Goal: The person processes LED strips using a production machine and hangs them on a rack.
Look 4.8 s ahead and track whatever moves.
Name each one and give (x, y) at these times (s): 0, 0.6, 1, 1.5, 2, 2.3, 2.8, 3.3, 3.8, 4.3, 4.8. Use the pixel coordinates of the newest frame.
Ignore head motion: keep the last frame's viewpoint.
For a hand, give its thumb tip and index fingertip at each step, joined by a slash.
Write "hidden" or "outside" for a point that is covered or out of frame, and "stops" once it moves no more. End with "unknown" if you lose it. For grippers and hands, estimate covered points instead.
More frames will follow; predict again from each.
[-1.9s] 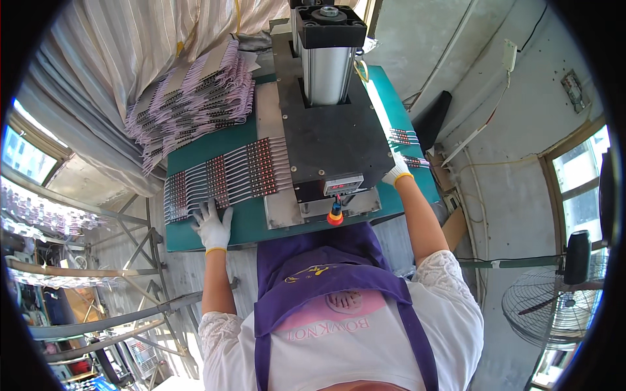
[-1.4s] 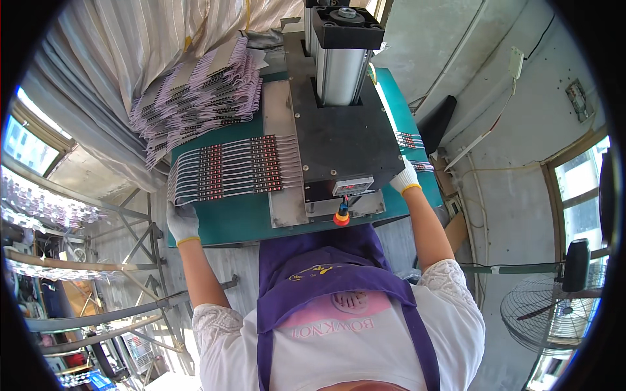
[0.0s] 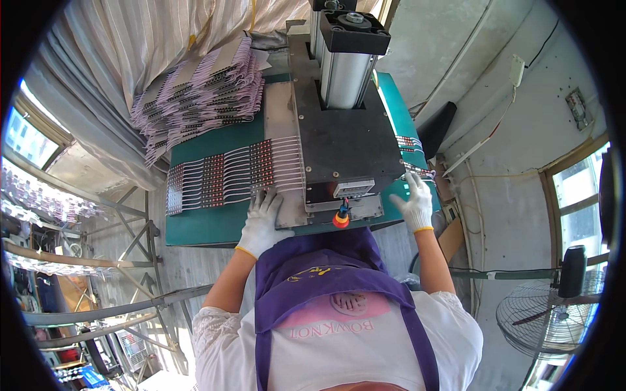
left hand: (289, 234)/(281, 194) (287, 234)/(280, 198) (288, 233)/(282, 197) (257, 202)/(239, 182) (164, 205)/(170, 198) (164, 190)/(164, 183) (190, 189)/(191, 181) (293, 235)/(287, 197) (294, 231)/(288, 195) (273, 206)/(266, 185) (171, 199)/(176, 192)
right hand: (396, 197)/(411, 172) (371, 223)/(369, 201) (370, 222)/(370, 201) (388, 172)/(382, 150) (386, 172)/(382, 156) (387, 172)/(383, 156) (420, 159)/(422, 146) (376, 214)/(378, 188) (370, 222)/(371, 198) (386, 170)/(379, 153) (383, 177)/(381, 165)

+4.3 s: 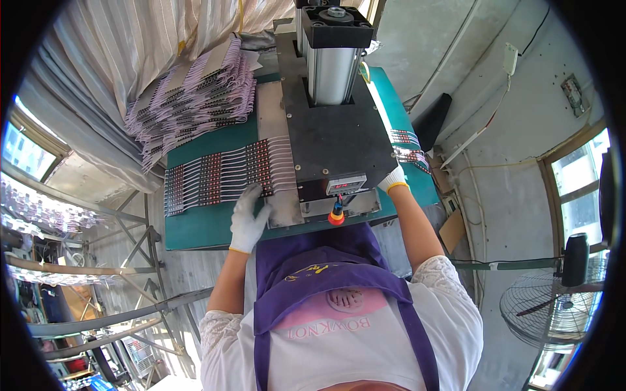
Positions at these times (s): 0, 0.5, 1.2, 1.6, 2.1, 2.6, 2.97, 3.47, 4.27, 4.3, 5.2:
left hand: (268, 207)/(260, 187) (167, 207)/(172, 200) (171, 199)/(169, 191) (222, 197)/(230, 198) (287, 234)/(278, 197) (285, 223)/(277, 194) (187, 206)/(183, 206) (169, 200)/(173, 193) (236, 201)/(238, 204) (246, 202)/(246, 206) (290, 231)/(281, 195)
right hand: (380, 164)/(372, 148) (377, 172)/(375, 160) (386, 160)/(385, 150) (423, 173)/(428, 156) (371, 218)/(370, 191) (382, 177)/(378, 157) (377, 170)/(376, 157) (376, 173)/(376, 158) (410, 176)/(416, 159) (406, 180)/(413, 163) (381, 179)/(376, 163)

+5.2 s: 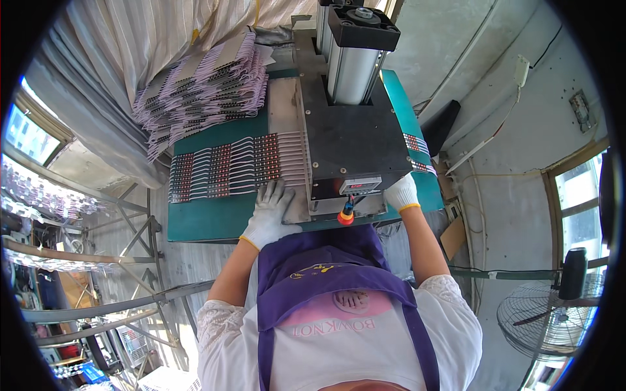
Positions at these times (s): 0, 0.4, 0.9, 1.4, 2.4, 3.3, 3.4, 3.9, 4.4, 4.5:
left hand: (296, 228)/(290, 191) (252, 199)/(236, 181) (169, 194)/(174, 192) (181, 185)/(187, 187) (301, 225)/(291, 187) (296, 229)/(292, 185) (295, 229)/(293, 184) (288, 211)/(281, 180) (238, 196)/(233, 180) (236, 195)/(233, 179)
right hand: (390, 183)/(386, 166) (383, 169)/(387, 159) (390, 177)/(392, 161) (404, 162)/(405, 151) (387, 171)/(389, 156) (378, 221)/(378, 201) (376, 220)/(375, 199) (392, 173)/(392, 151) (395, 160)/(392, 141) (394, 163)/(387, 148)

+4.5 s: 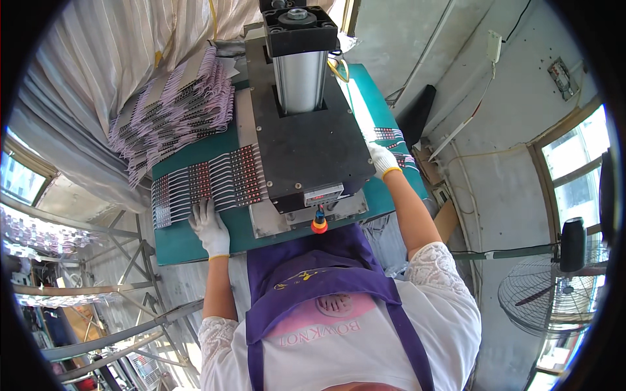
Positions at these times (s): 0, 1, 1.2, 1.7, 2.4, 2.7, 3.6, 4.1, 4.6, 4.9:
wired LED module strip sheet: (240, 178) (229, 178) (235, 177) (234, 172) (218, 178) (219, 177) (236, 177) (226, 179) (235, 175) (233, 173)
left hand: (216, 214)/(211, 198) (248, 203)/(248, 194) (268, 210)/(261, 198) (276, 239)/(258, 199) (275, 242)/(259, 200) (276, 241)/(256, 199) (241, 217)/(223, 197) (257, 216)/(246, 197) (279, 241)/(262, 200) (275, 240)/(261, 210)
right hand: (370, 157)/(361, 143) (418, 149)/(416, 135) (412, 167)/(408, 150) (410, 179)/(427, 166) (362, 207)/(362, 184) (392, 162)/(396, 146) (371, 157)/(363, 148) (403, 134)/(402, 125) (360, 217)/(357, 191) (356, 220)/(353, 195)

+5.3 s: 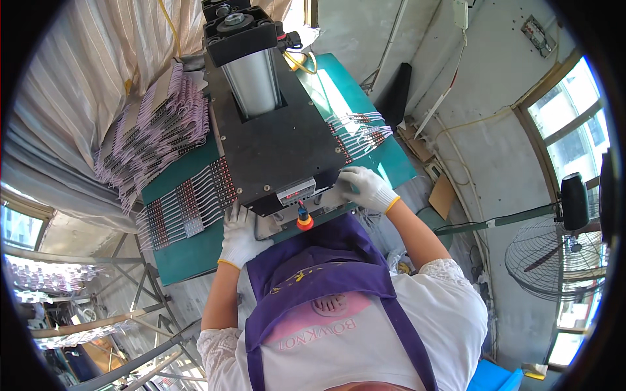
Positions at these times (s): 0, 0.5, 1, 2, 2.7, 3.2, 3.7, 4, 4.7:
left hand: (270, 242)/(256, 207) (272, 242)/(254, 207) (231, 228)/(212, 213) (272, 244)/(251, 207) (272, 244)/(254, 206) (233, 224)/(215, 208) (225, 225)/(199, 214) (221, 225)/(192, 220) (274, 238)/(253, 206)
right hand: (349, 195)/(342, 177) (349, 142)/(338, 126) (350, 146)/(339, 132) (353, 186)/(350, 162) (349, 185)/(342, 167) (348, 145)/(340, 133) (350, 142)/(345, 137) (349, 139)/(345, 135) (358, 170)/(358, 150)

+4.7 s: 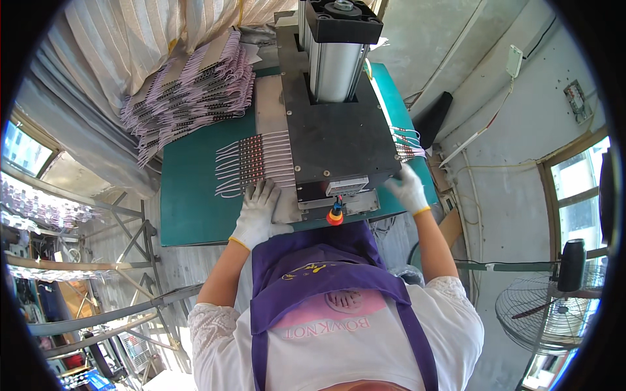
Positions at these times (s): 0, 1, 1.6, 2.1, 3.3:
wired LED module strip sheet: (259, 161) (251, 160) (254, 162) (260, 161) (284, 160)
left hand: (289, 226)/(277, 189) (286, 229)/(274, 195) (258, 204)/(242, 181) (250, 196)/(240, 181) (290, 229)/(282, 191)
right hand: (387, 182)/(391, 163) (384, 158)/(377, 133) (384, 148)/(375, 142) (387, 147)/(385, 139) (368, 217)/(370, 193)

